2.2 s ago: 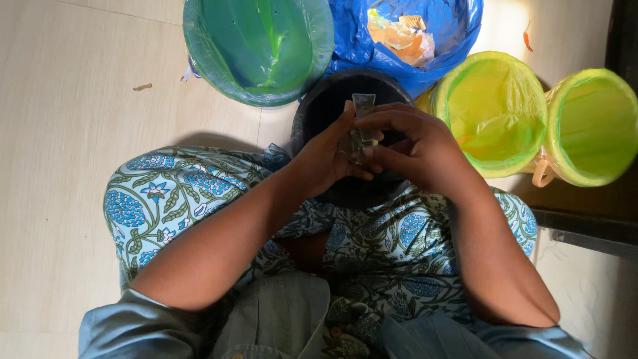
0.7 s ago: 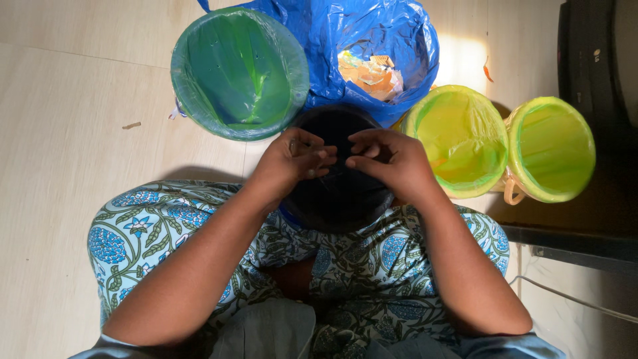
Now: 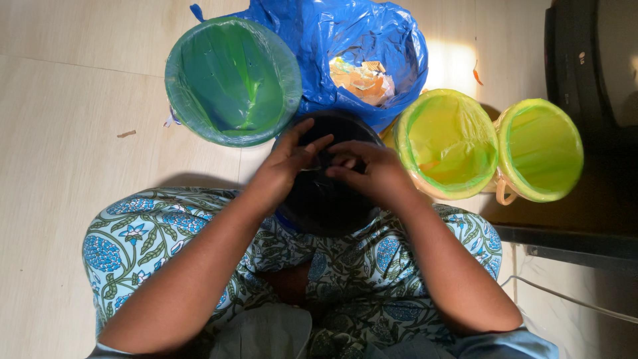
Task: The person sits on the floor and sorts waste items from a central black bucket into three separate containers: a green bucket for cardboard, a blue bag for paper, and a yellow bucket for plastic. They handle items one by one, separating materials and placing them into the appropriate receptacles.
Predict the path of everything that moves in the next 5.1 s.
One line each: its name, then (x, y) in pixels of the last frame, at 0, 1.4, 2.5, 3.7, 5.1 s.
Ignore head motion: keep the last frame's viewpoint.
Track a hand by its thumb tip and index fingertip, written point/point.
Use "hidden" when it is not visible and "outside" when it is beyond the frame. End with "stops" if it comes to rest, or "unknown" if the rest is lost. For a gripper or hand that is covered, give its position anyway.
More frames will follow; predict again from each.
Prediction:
yellow printed card with red stripe: hidden hidden (372, 89) (223, 105) (223, 105)
brown cardboard square: hidden hidden (406, 87) (363, 153) (255, 96)
white paper strip with writing: hidden hidden (421, 102) (377, 161) (367, 164)
left hand: (311, 148)/(312, 122) (277, 124)/(279, 103) (292, 122)/(288, 101) (311, 144)/(310, 137) (248, 110)/(255, 103)
right hand: (332, 175)/(334, 153) (382, 113)/(387, 92) (418, 102)/(418, 93) (374, 163)/(370, 152) (366, 165)/(362, 155)

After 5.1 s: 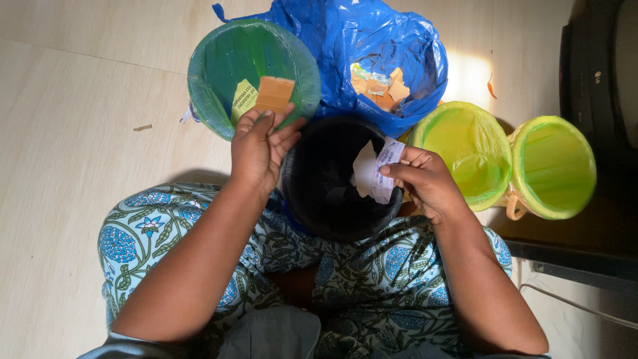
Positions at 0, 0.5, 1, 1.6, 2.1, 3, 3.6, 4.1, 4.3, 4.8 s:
brown cardboard square: (274, 96) (261, 98) stops
plain white paper scrap: (364, 168) (358, 166) (348, 156) (415, 146) (428, 163) stops
white paper strip with writing: (386, 170) (381, 169) (401, 160) (512, 132) (491, 129) (454, 138) (427, 148) stops
crumpled clear plastic scrap: hidden hidden (380, 158) (497, 121) (482, 122) (530, 110) hidden hidden hidden hidden
left hand: (270, 109)/(276, 103) (356, 176)/(348, 165) (341, 156)/(336, 154) (418, 156)/(408, 154) (455, 141)/(449, 144) (441, 161)/(435, 149) (389, 161)/(385, 131) (310, 141)/(310, 120) (313, 145)/(313, 129) (317, 142)/(315, 128)
right hand: (383, 170)/(380, 160) (380, 171)/(377, 163) (400, 161)/(397, 156) (516, 134)/(521, 133) (498, 129)/(508, 139) (549, 118)/(547, 118) (546, 129)/(573, 142) (404, 95)/(417, 70) (375, 108)/(380, 74) (369, 112)/(359, 79)

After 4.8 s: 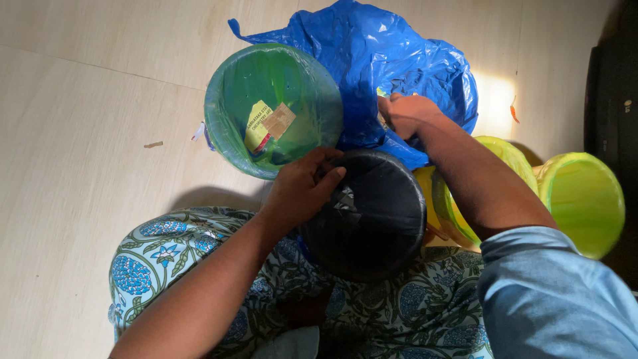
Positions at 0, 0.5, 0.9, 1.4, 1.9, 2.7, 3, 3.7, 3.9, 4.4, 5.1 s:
bunch of torn cardboard scraps: (394, 113) (394, 113) (447, 88) (472, 113) (477, 135) (448, 168) (408, 192) (371, 209) (385, 200) (394, 195) (384, 212)
orange-brown cardboard strip: hidden hidden (458, 52) (509, 73) (523, 97) (486, 122) (426, 142) (368, 172) (380, 162) (396, 155) (353, 168)
small metal pin: hidden hidden (452, 86) (488, 106) (497, 134) (457, 158) (410, 180) (378, 198) (369, 203) hidden hidden
left hand: (341, 173)/(339, 156) (339, 170)/(338, 158) outside outside outside outside (371, 237)/(368, 229) (367, 215)/(362, 198) (364, 219)/(353, 206) (362, 216)/(355, 209) (329, 171)/(334, 169)
right hand: (387, 134)/(378, 101) (402, 115)/(395, 103) (443, 104)/(445, 95) (471, 119)/(472, 106) (480, 140)/(485, 119) (455, 174)/(455, 151) (414, 193)/(414, 184) (367, 218)/(357, 197) (386, 205)/(386, 181) (395, 198)/(406, 194) (392, 221)/(383, 204)

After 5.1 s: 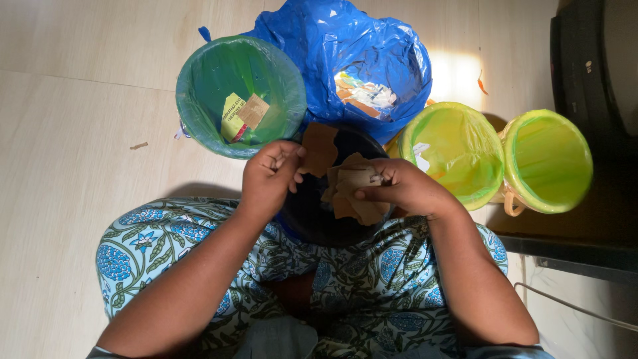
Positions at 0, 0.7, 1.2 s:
orange-brown cardboard strip: (319, 149) (257, 112) (257, 112)
small torn brown cardboard piece: (355, 162) (346, 167) (332, 161)
left hand: (297, 154)/(304, 152) (331, 178)/(332, 162) (316, 166)/(314, 169)

